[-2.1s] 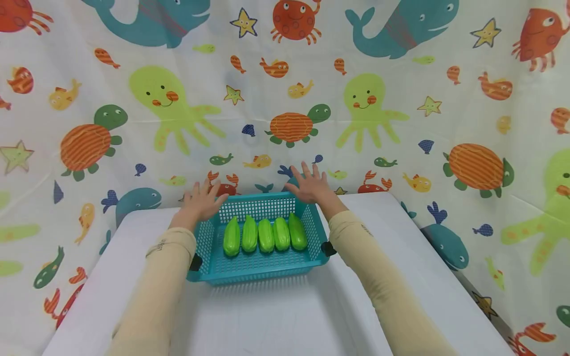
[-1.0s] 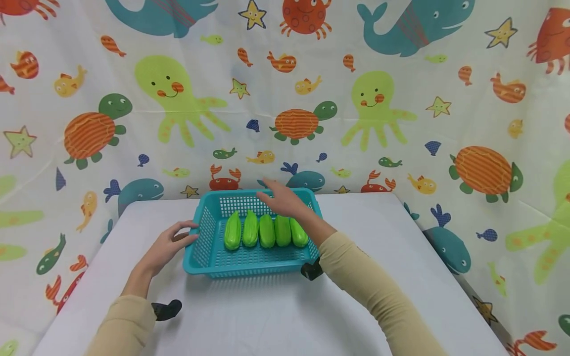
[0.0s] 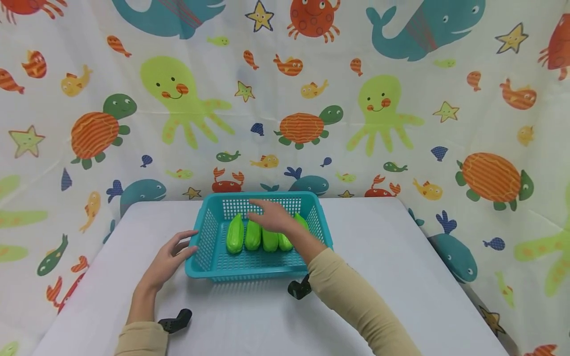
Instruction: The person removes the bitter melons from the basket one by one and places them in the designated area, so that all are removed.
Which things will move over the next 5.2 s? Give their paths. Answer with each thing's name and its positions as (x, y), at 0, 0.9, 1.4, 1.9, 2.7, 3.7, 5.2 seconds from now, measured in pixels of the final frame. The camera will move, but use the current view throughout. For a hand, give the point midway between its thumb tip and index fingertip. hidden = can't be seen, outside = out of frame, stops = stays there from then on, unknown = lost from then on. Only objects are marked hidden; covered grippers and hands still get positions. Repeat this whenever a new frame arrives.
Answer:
green bitter melon: (235, 234) (235, 234) (235, 234) (235, 234) (235, 234) (230, 237) (225, 239)
right hand: (242, 209) (231, 214) (229, 220) (229, 220) (226, 219) (222, 218) (215, 230)

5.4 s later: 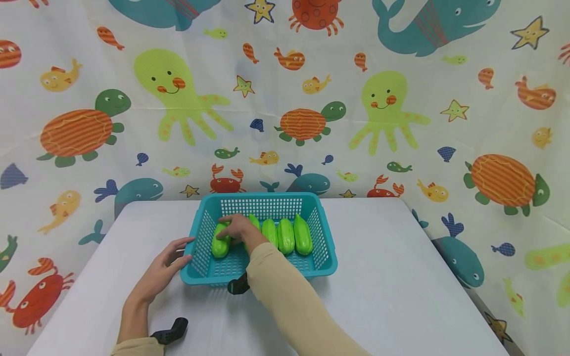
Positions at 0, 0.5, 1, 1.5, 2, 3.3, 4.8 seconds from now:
green bitter melon: (220, 240) (220, 240) (222, 232) (229, 223) (233, 216) (274, 199) (335, 212)
right hand: (211, 230) (210, 231) (209, 223) (215, 215) (219, 207) (263, 186) (330, 204)

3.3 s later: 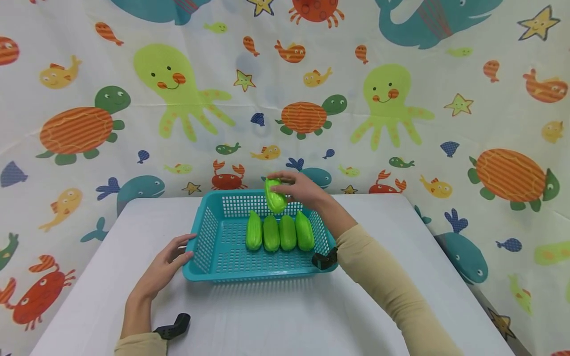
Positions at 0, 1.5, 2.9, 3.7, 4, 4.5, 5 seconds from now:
green bitter melon: (275, 196) (337, 209) (342, 223) stops
right hand: (264, 183) (332, 201) (335, 214) (338, 210) (340, 206) (339, 187) (319, 178)

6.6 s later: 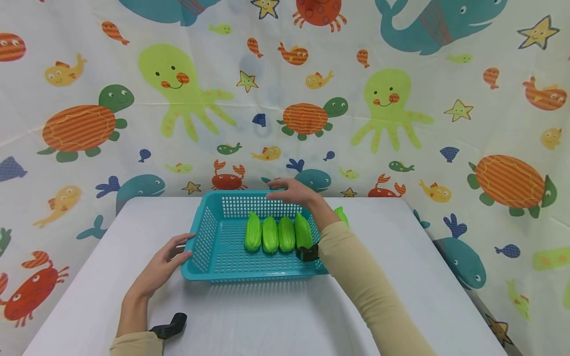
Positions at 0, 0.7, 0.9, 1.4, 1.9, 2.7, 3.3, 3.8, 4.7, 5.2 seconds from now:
right hand: (262, 191) (253, 197) (252, 199) (247, 204) (241, 208) (239, 213) (238, 212) (234, 212) stops

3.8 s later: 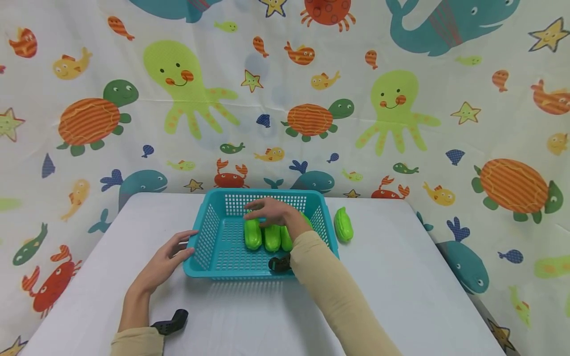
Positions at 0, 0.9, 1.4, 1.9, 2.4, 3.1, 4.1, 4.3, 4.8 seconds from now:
green bitter melon: (252, 232) (247, 228) (249, 229) (249, 231) (247, 233) (242, 233) (235, 229) stops
right hand: (238, 214) (236, 213) (236, 217) (236, 223) (234, 225) (231, 227) (225, 225) stops

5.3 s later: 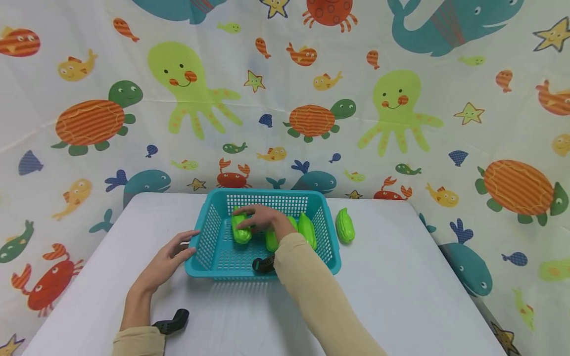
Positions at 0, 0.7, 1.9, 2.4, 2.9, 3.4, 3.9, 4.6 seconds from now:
green bitter melon: (240, 227) (244, 223) (258, 198) (281, 193) (307, 194) (339, 194) (358, 208) (363, 220)
right hand: (229, 223) (231, 219) (249, 192) (273, 188) (301, 187) (334, 189) (353, 204) (358, 216)

